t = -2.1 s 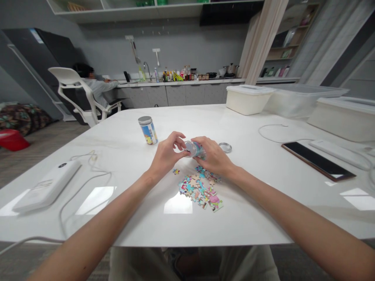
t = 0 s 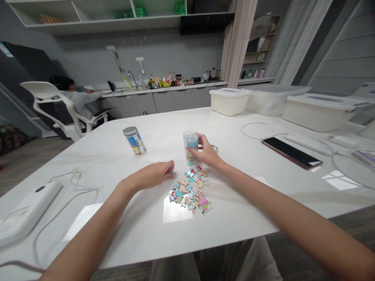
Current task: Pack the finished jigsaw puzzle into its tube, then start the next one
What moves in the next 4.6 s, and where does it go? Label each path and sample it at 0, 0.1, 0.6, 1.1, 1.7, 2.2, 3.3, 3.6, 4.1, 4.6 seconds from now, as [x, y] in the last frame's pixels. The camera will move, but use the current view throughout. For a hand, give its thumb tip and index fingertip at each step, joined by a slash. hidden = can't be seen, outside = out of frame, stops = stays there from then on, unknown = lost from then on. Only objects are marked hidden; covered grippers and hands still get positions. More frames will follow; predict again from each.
clear open puzzle tube: [192, 148] [191, 147] [187, 151] [184, 151] [178, 152] [176, 150] [183, 153] [184, 153] [185, 154] [180, 152]
turquoise puzzle piece: hidden hidden hidden hidden hidden [192, 175] [196, 148] [197, 138] hidden hidden
left hand: [172, 173]/[168, 175] [173, 170]/[172, 172] [172, 150]/[170, 148] [175, 144]/[178, 144] [181, 157]/[173, 144] [180, 157]/[170, 144] [186, 165]/[181, 149] [185, 165]/[182, 148] [186, 164]/[183, 147] [185, 162]/[177, 149]
right hand: [188, 150]/[193, 136] [188, 152]/[192, 138] [185, 158]/[186, 143] [185, 162]/[180, 144] [191, 163]/[185, 158] [195, 178]/[192, 174] [192, 154]/[191, 152] [190, 140]/[190, 139] [192, 144]/[188, 145] [202, 168]/[197, 165]

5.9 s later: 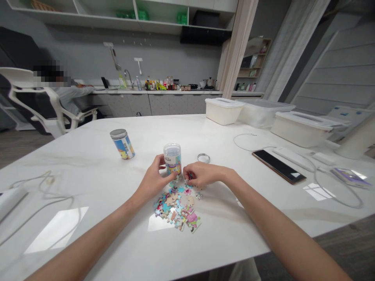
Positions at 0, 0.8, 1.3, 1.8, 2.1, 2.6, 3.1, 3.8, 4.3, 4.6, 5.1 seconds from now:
clear open puzzle tube: [173, 161] [173, 164] [175, 164] [166, 158] [167, 159] [178, 164] [179, 166] [176, 164] stops
beige puzzle piece: hidden hidden hidden hidden hidden hidden [203, 185] [203, 185] [202, 183] [202, 183] [181, 153]
left hand: [177, 172]/[170, 158] [172, 175]/[172, 157] [175, 175]/[175, 157] [171, 165]/[162, 156] [173, 167]/[164, 157] [177, 176]/[175, 161] [178, 177]/[176, 161] [177, 175]/[173, 159] stops
right hand: [191, 183]/[190, 182] [184, 154]/[179, 156] [183, 153]/[182, 146] [200, 192]/[192, 179] [198, 190]/[194, 187] [197, 185]/[188, 187] [187, 149]/[190, 148] [194, 166]/[193, 166] [207, 189]/[204, 184] [206, 187]/[201, 184] [184, 152]/[187, 152]

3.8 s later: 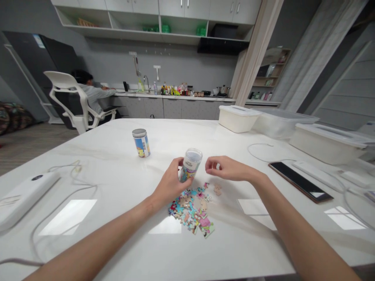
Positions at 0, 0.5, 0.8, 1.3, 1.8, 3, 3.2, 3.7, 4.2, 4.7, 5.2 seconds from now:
clear open puzzle tube: [190, 165] [190, 164] [191, 165] [192, 166] [192, 166] [183, 160] [183, 160] [183, 159] [183, 159] [189, 163] [189, 163]
beige puzzle piece: [217, 190] [216, 188] [216, 188] [201, 155] [202, 153] hidden hidden hidden hidden hidden hidden
small bunch of colorful puzzle pieces: hidden hidden hidden hidden hidden hidden hidden hidden [186, 184] [204, 147] hidden
left hand: [191, 177]/[188, 161] [191, 176]/[187, 160] [191, 177]/[187, 161] [191, 178]/[189, 161] [191, 178]/[190, 161] [184, 171]/[179, 157] [184, 171]/[179, 157] [184, 170]/[178, 156] [184, 170]/[178, 156] [187, 175]/[185, 159] [187, 175]/[184, 159]
right hand: [208, 170]/[208, 170] [220, 195]/[217, 190] [219, 193]/[213, 189] [201, 155]/[204, 155] [202, 155]/[203, 154] [186, 211]/[183, 193] [186, 205]/[183, 195] [188, 189]/[189, 195] [188, 185]/[188, 188] [204, 150]/[204, 154] [205, 152]/[205, 156]

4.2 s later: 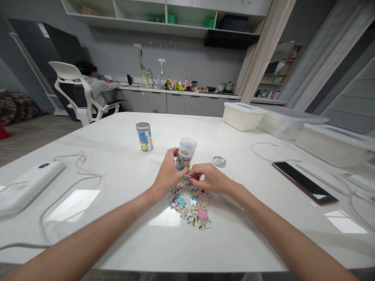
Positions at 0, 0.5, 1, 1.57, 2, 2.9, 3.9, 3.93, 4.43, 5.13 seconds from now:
small bunch of colorful puzzle pieces: [188, 179] [208, 143] hidden hidden hidden hidden hidden hidden hidden hidden
left hand: [186, 165]/[181, 151] [189, 170]/[188, 155] [189, 170]/[187, 154] [189, 168]/[184, 154] [189, 171]/[184, 167] [217, 204]/[223, 181] [225, 232]/[218, 224] [225, 232]/[222, 217] [208, 205]/[191, 208] [182, 211]/[163, 194]
right hand: [190, 180]/[190, 183] [208, 146]/[207, 150] [209, 149]/[208, 153] [195, 196]/[191, 187] [196, 190]/[192, 185] [241, 138]/[240, 143] [242, 146]/[242, 152] [242, 145]/[242, 152] [243, 138]/[241, 147] [196, 154]/[199, 146]

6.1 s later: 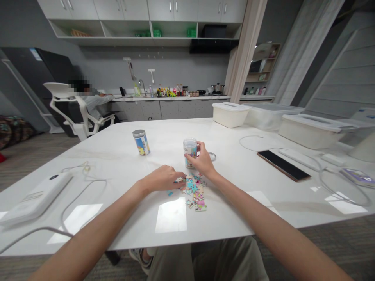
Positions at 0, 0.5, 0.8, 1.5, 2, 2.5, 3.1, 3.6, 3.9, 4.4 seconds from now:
left hand: [184, 182]/[183, 181] [174, 156]/[176, 155] [175, 154]/[178, 151] [180, 183]/[179, 179] [176, 188]/[175, 178] [177, 186]/[173, 184] [178, 180]/[177, 176] stops
right hand: [185, 155]/[193, 145] [184, 157]/[191, 145] [181, 163]/[184, 148] [187, 155]/[194, 144] stops

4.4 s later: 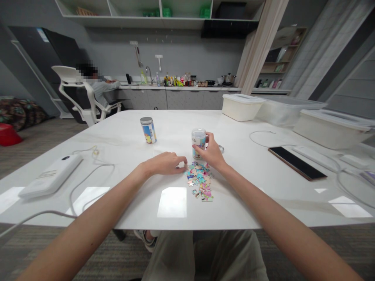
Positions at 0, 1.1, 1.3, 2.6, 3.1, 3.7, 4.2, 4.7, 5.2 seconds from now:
clear open puzzle tube: [199, 144] [199, 144] [199, 143] [194, 145] [192, 148] [196, 142] [199, 142] [200, 143] [193, 146]
small pink puzzle piece: hidden hidden [185, 167] [184, 140] hidden hidden hidden hidden hidden
small pale puzzle piece: hidden hidden hidden hidden hidden hidden hidden [193, 171] [184, 139]
left hand: [185, 169]/[185, 166] [181, 174]/[180, 169] [186, 170]/[185, 165] [184, 141]/[182, 142] [185, 145]/[183, 144] [189, 153]/[184, 155] [195, 176]/[192, 172] [195, 176]/[193, 173] [183, 142]/[183, 140]
right hand: [194, 146]/[202, 136] [194, 146]/[202, 136] [194, 146]/[202, 136] [190, 153]/[193, 138] [189, 155]/[189, 141] [192, 148]/[197, 135] [195, 145]/[201, 135] [195, 145]/[201, 135] [189, 154]/[190, 139]

